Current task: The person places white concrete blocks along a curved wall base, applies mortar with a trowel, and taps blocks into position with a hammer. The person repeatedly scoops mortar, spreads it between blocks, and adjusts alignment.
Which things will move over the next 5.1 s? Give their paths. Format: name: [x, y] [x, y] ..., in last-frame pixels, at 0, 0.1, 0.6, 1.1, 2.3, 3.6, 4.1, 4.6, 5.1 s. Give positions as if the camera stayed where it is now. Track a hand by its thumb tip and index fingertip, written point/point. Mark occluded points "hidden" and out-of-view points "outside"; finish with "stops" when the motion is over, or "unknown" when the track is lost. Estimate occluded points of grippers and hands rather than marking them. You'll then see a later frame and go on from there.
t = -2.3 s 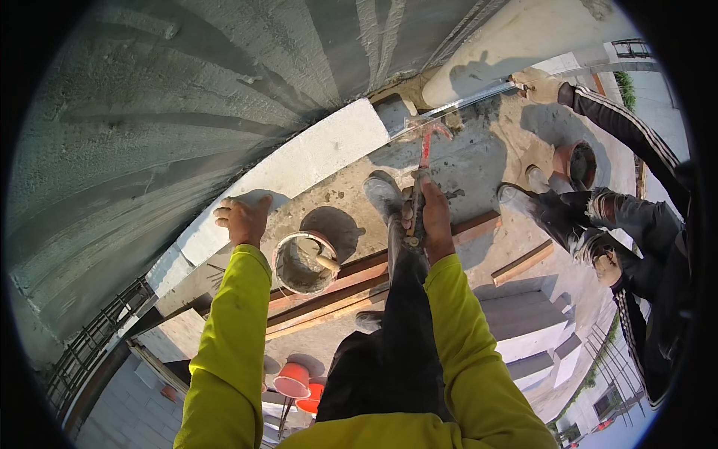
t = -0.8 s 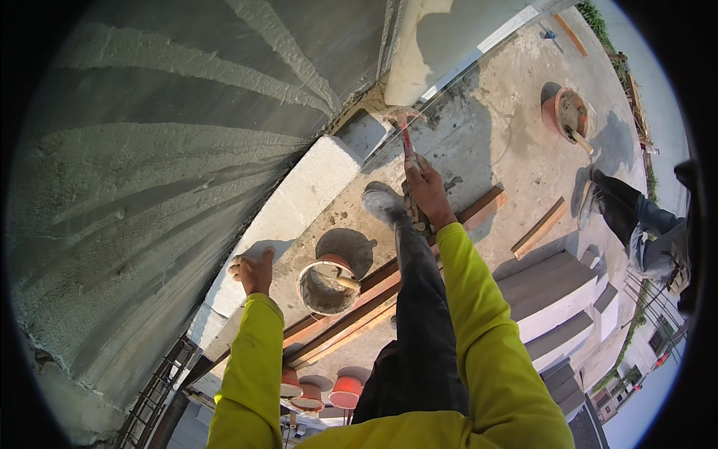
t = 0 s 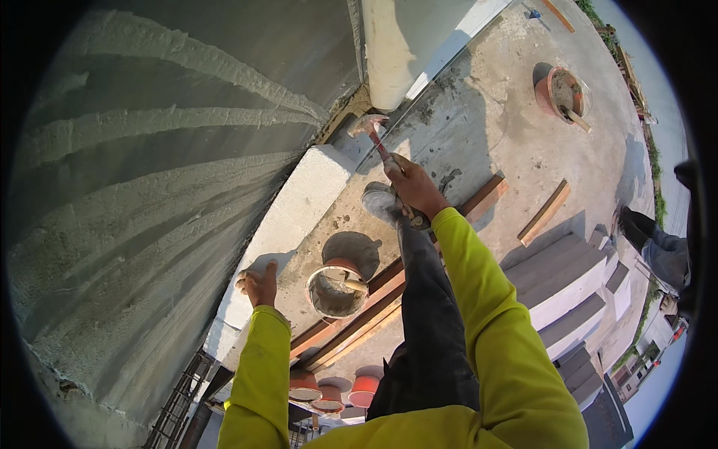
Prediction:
red-handled claw hammer: [386, 159] [376, 172] [420, 196] [302, 249] [251, 269] [274, 223] [263, 245] [263, 232] [263, 232]
left hand: [274, 261]/[240, 275] [275, 261]/[239, 275] [281, 260]/[243, 275] [286, 255]/[245, 270] [280, 290]/[252, 290] [279, 300]/[251, 291] [362, 363]/[341, 365] [389, 412]/[378, 410] [350, 426]/[335, 421]
right hand: [382, 175]/[382, 166] [381, 180]/[378, 173] [416, 221]/[417, 206] [339, 269]/[307, 252] [268, 277]/[246, 275] [290, 227]/[273, 221] [291, 236]/[259, 236] [531, 313]/[529, 296] [517, 369]/[513, 357]

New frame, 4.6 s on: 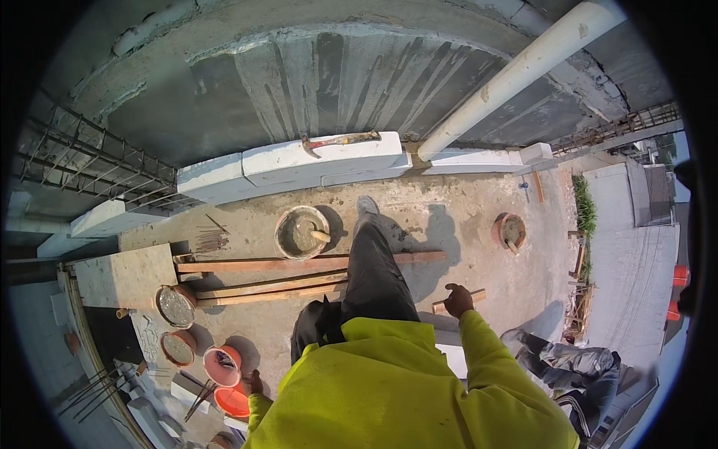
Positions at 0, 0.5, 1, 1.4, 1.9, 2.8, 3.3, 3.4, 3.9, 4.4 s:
left hand: [255, 373]/[241, 370] [225, 341]/[209, 332] [233, 336]/[222, 332] [281, 300]/[265, 281] [256, 240]/[241, 226] [291, 271]/[272, 248] [363, 273]/[346, 253] [363, 266]/[346, 246] [552, 148]/[561, 128] [628, 71]/[642, 68]
right hand: [446, 300]/[447, 289] [425, 340]/[424, 328] [437, 340]/[439, 328] [455, 360]/[456, 356] [411, 388]/[415, 382] [434, 388]/[436, 383] [462, 382]/[464, 379] [456, 382]/[458, 380] [474, 376]/[475, 375] [557, 294]/[557, 293]

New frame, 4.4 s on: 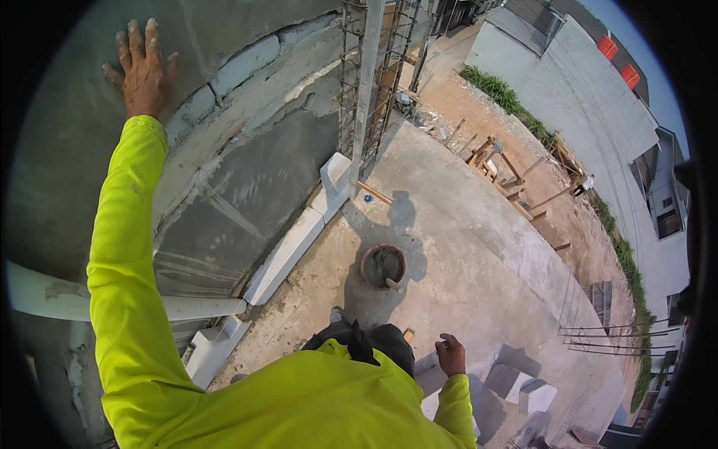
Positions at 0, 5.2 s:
right hand: [439, 343]/[443, 336] [379, 135]/[377, 137]

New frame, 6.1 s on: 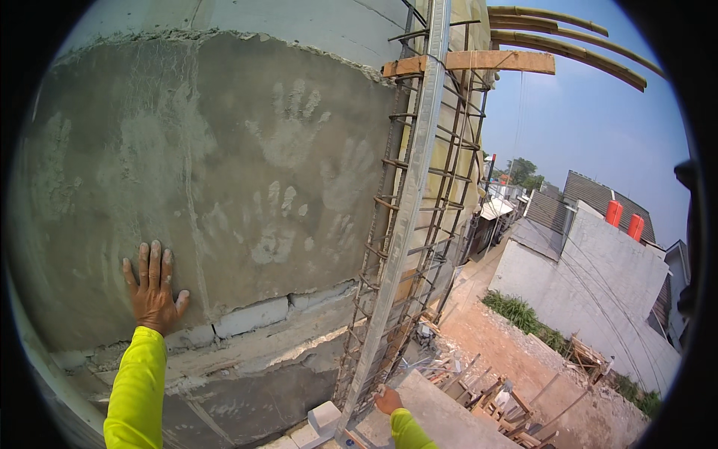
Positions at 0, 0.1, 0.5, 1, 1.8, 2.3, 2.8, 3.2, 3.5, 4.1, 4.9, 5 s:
left hand: [181, 292]/[165, 250] [181, 290]/[164, 249] [188, 280]/[175, 246] [160, 269]/[146, 234] [192, 284]/[174, 243] outside outside outside outside outside/[292, 433] [314, 432]/[296, 415] [313, 435]/[294, 423]
right hand: [374, 395]/[381, 385] [377, 395]/[386, 384] outside outside outside outside outside outside outside unknown

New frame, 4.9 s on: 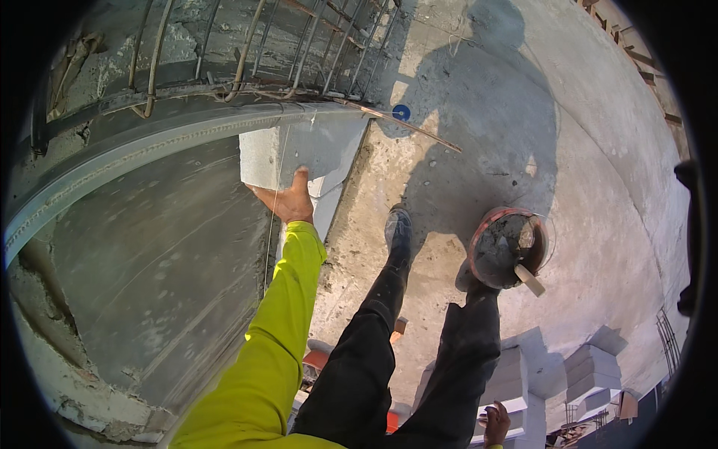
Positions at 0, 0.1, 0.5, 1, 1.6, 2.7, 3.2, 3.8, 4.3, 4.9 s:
small white concrete block: [289, 155] [293, 164] [373, 216] [421, 152] [410, 153] stops
left hand: [303, 169]/[250, 168] [302, 182]/[261, 183] [346, 226]/[347, 230] [398, 165]/[397, 171] [326, 329]/[317, 322] [356, 418]/[354, 409] [461, 439]/[465, 431] [443, 429]/[445, 421] [463, 416]/[466, 409] [442, 433]/[449, 422]
right hand: [488, 412]/[492, 403] [488, 411]/[491, 401] [480, 412]/[483, 403] [482, 422]/[485, 414] [486, 388]/[490, 379] [602, 298]/[602, 278] [458, 341]/[444, 310] [394, 380]/[386, 356] [349, 366]/[339, 348] [274, 358]/[268, 344]

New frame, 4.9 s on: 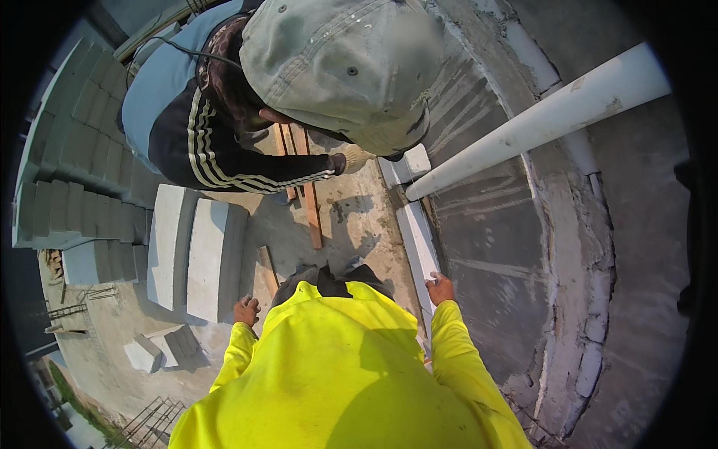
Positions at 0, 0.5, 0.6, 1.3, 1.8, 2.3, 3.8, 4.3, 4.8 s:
small white concrete block: [408, 164] [408, 164] [408, 164] [400, 123] [414, 105] [308, 130] [290, 165] [291, 146] [308, 150]
wooden-handled mortar trowel: [325, 116] [325, 116] [325, 116] [325, 116] [325, 116] [325, 116] [327, 116] [325, 112] [354, 141]
left hand: [254, 299]/[250, 294] [228, 316]/[224, 312] [228, 325]/[224, 323] [258, 305]/[252, 308] [270, 209]/[267, 209] [306, 159]/[297, 168] [285, 180]/[272, 180] [284, 159]/[270, 152] [311, 121]/[312, 123]
right hand: [426, 282]/[431, 274] [413, 212]/[423, 200] [416, 186]/[428, 175] [412, 176]/[431, 153] [433, 140]/[462, 128] [340, 169]/[333, 178] [338, 123]/[338, 122] [334, 122]/[335, 119] [358, 163]/[363, 158]

